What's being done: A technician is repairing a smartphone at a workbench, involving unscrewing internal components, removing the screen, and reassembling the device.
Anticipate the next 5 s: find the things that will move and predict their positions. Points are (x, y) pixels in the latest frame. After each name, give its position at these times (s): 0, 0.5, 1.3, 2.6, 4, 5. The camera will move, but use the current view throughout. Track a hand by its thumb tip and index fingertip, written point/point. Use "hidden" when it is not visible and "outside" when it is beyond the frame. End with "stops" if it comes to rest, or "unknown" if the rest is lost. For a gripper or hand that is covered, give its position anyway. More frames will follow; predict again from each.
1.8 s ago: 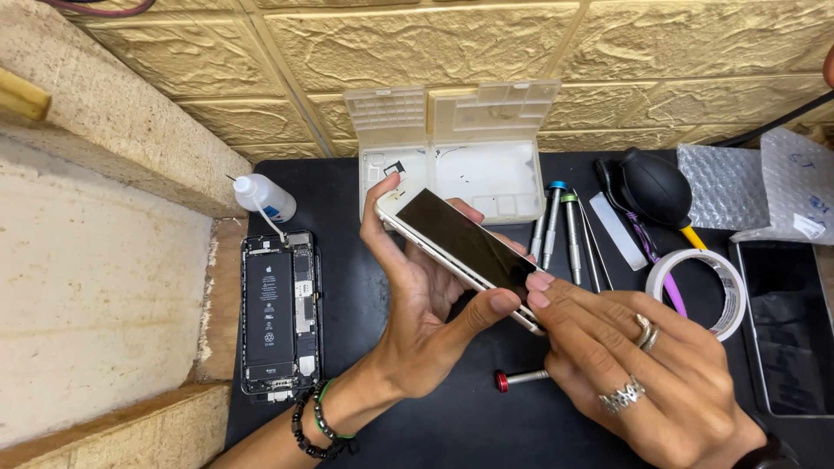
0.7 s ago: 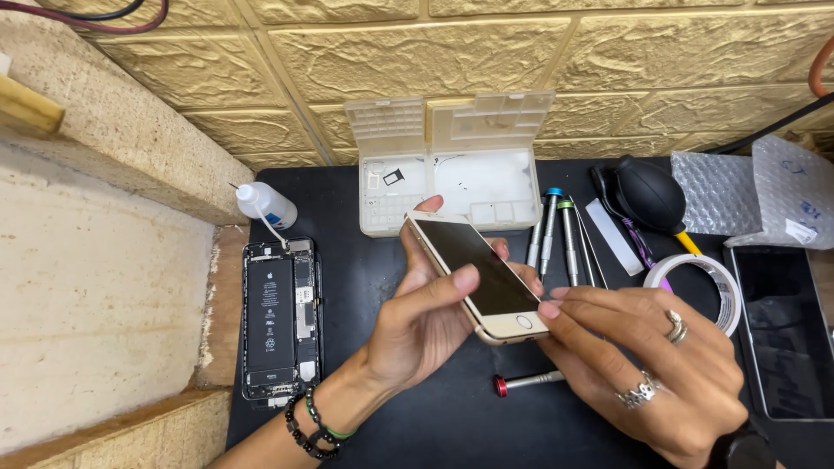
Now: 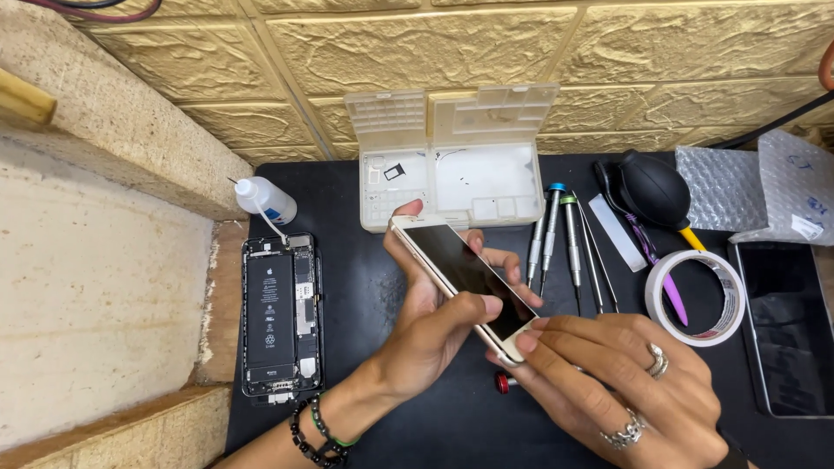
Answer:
white iPhone: (467, 284) (461, 293) (476, 293) (515, 290) (546, 247) (543, 238)
left hand: (496, 303)/(437, 214) (495, 329)/(437, 210) (482, 329)/(479, 197) (507, 285)/(517, 261) (493, 268)/(514, 260) (479, 253)/(479, 300)
right hand: (500, 336)/(527, 337) (500, 364)/(514, 361) (513, 365)/(527, 317) (581, 266)/(573, 260) (586, 238)/(588, 284) (579, 240)/(588, 257)

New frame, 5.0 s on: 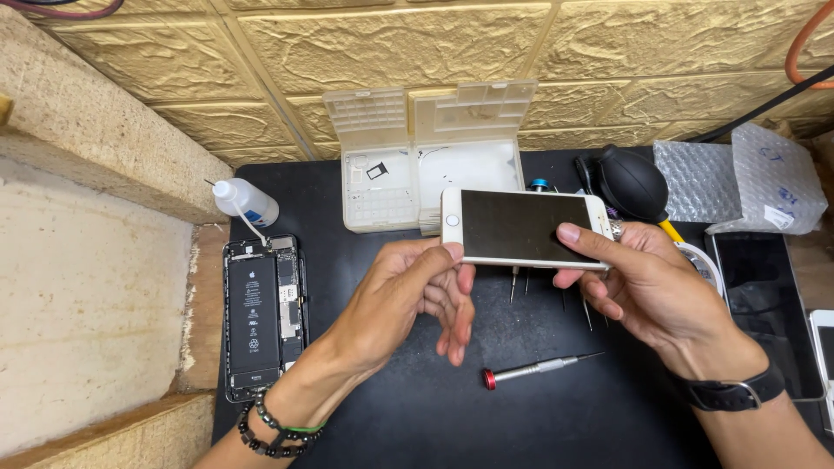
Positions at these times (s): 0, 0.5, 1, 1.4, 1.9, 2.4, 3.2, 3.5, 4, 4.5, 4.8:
white iPhone: (525, 229) (542, 226) (548, 284) (537, 279) (530, 246) (655, 348) (805, 381) (636, 317) (473, 284) (393, 292) (378, 292)
left hand: (461, 246)/(462, 293) (473, 254)/(492, 238) (494, 297)/(511, 287) (490, 286)/(508, 269) (428, 245)/(434, 227) (593, 425)/(589, 370) (607, 380)/(561, 396) (493, 416)/(499, 403) (302, 393)/(304, 390) (234, 427)/(234, 432) outside
right hand: (561, 231)/(570, 248) (560, 250)/(565, 234) (566, 292)/(558, 263) (563, 288)/(548, 251) (562, 288)/(566, 230) (673, 300)/(674, 255) (795, 337)/(803, 284) (634, 278)/(636, 228) (481, 250)/(491, 210) (381, 307)/(409, 225) (362, 360)/(389, 220)

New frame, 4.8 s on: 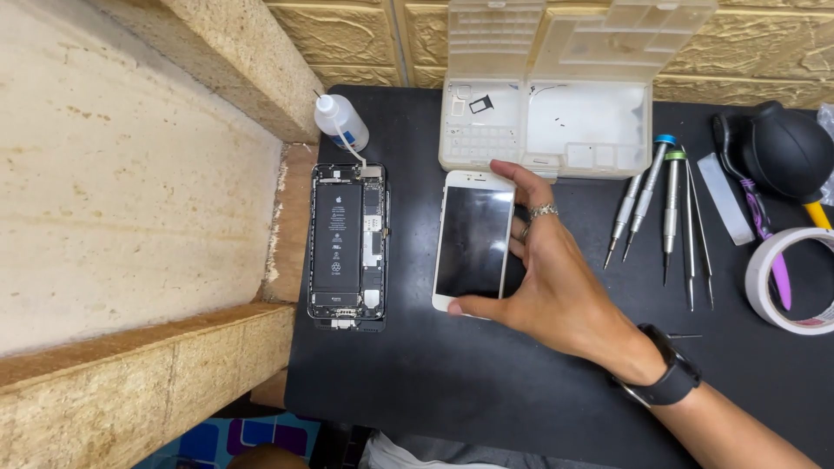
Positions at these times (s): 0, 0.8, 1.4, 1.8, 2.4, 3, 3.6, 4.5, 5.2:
white iPhone: (473, 242) (465, 239) (456, 241) (447, 242) (439, 242) stops
opened black iPhone body with battery: (348, 242) (348, 242) (348, 242) (347, 242) (344, 234) (343, 229) (344, 224) (346, 223) (497, 277)
left hand: (322, 404)/(311, 412) (405, 268)/(310, 199) (413, 281)/(306, 214) (385, 284)/(286, 216) (385, 281)/(271, 203) (395, 285)/(267, 200) (395, 282)/(300, 225) (383, 282)/(319, 241) (513, 368)/(455, 244)
right hand: (444, 309)/(490, 165) (464, 332)/(474, 193) (452, 324)/(466, 200) (441, 320)/(443, 202) (430, 317)/(436, 208) (427, 328)/(435, 207) (478, 249)/(487, 188) (513, 199)/(520, 169) (621, 254)/(630, 213)

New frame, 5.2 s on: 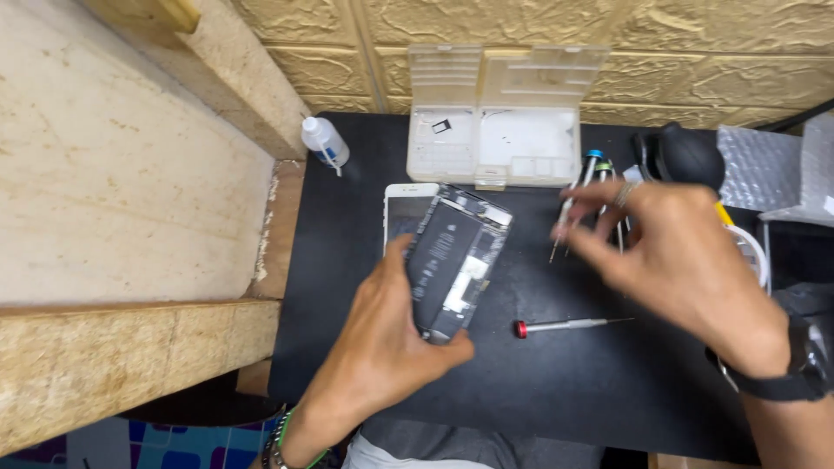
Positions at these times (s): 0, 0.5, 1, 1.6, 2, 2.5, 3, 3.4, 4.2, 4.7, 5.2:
white iPhone: (404, 221) (404, 221) (404, 221) (404, 221) (404, 221) (407, 253) (403, 260) (387, 266) (330, 258) stops
opened black iPhone body with battery: (456, 264) (531, 257) (505, 255) (505, 271) (511, 301) (505, 287) (512, 300) (511, 299) (513, 280) (517, 274) (517, 272)
red-capped screwdriver: (568, 324) (580, 324) (572, 315) (549, 345) (549, 345) (549, 345) (549, 345) (549, 345) (586, 362) (591, 353) (605, 322)
left hand: (468, 337)/(421, 238) (558, 318)/(502, 237) (537, 317)/(456, 231) (527, 336)/(459, 252) (515, 342)/(487, 299) (518, 347)/(456, 265) (527, 353)/(462, 280) (519, 353)/(464, 276) (527, 337)/(466, 260) stops
right hand: (556, 242)/(564, 210) (571, 333)/(566, 316) (582, 323)/(577, 308) (583, 299)/(581, 271) (439, 227)/(371, 223) (428, 241)/(367, 239) (409, 256)/(364, 259) (385, 253)/(354, 253) (601, 379)/(573, 340) (616, 351)/(605, 343) (569, 317)/(575, 266)

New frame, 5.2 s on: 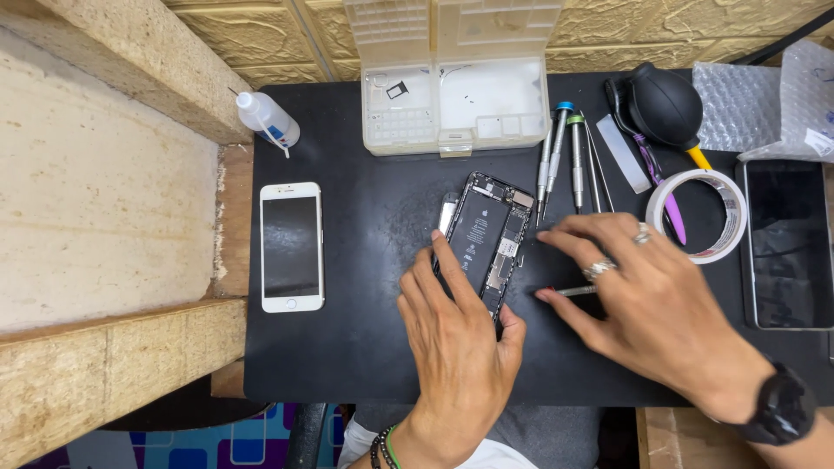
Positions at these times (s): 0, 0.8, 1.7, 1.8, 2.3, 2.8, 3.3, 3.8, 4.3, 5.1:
opened black iPhone body with battery: (486, 246) (483, 254) (500, 263) (505, 262) (521, 251) (524, 249) (532, 243) (536, 242) (534, 248) (480, 263)
metal-backed phone screen assembly: (447, 218) (446, 228) (450, 247) (450, 247) (450, 247) (456, 281) (458, 282) (463, 277) (437, 273) (392, 209)
red-capped screwdriver: (580, 290) (623, 257) stops
left hand: (501, 307)/(437, 237) (504, 304)/(444, 248) (555, 312)/(452, 247) (562, 331)/(454, 251) (478, 331)/(417, 276) (491, 339)/(421, 281) (492, 338)/(409, 279) (514, 333)/(430, 297) (413, 290)/(411, 290) (387, 252)/(361, 240)
right hand: (543, 289)/(545, 235) (536, 290)/(553, 259) (534, 284)/(526, 291) (538, 280)/(532, 282) (559, 268)/(552, 278) (561, 270)/(555, 275) (568, 270)/(562, 272) (573, 271)/(568, 272) (572, 274)/(563, 275) (517, 280)/(511, 286)

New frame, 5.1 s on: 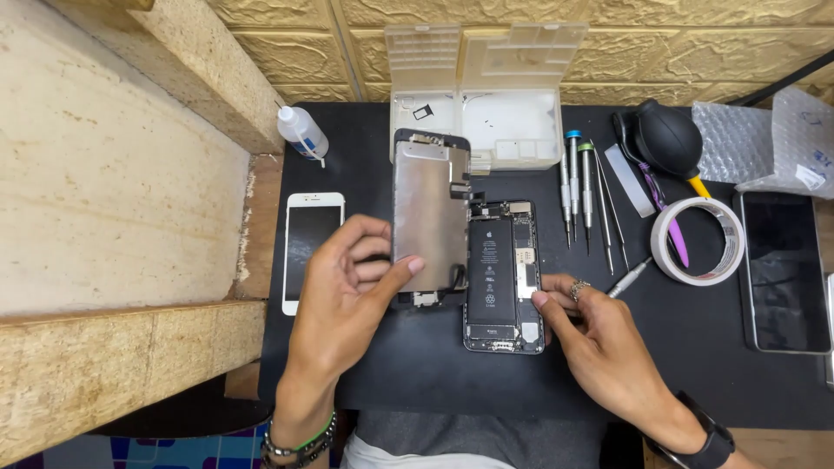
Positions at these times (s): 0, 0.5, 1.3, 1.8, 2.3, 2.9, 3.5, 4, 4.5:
metal-backed phone screen assembly: (431, 219) (484, 172) (473, 166) (411, 232) (413, 259) (414, 256) (419, 256) stops
left hand: (422, 260)/(397, 248) (471, 224)/(438, 197) (459, 217)/(426, 194) (405, 286)/(372, 250) (412, 298)/(386, 269) (403, 295)/(385, 255) (400, 298)/(386, 257) (408, 292)/(393, 257) (512, 294)/(513, 270)
right hand: (538, 294)/(530, 300) (535, 297)/(533, 303) (532, 305)/(539, 266) (535, 310)/(540, 260) (532, 307)/(535, 271) (529, 298)/(535, 259) (533, 294)/(535, 260) (533, 292)/(534, 257) (550, 287)/(540, 263)

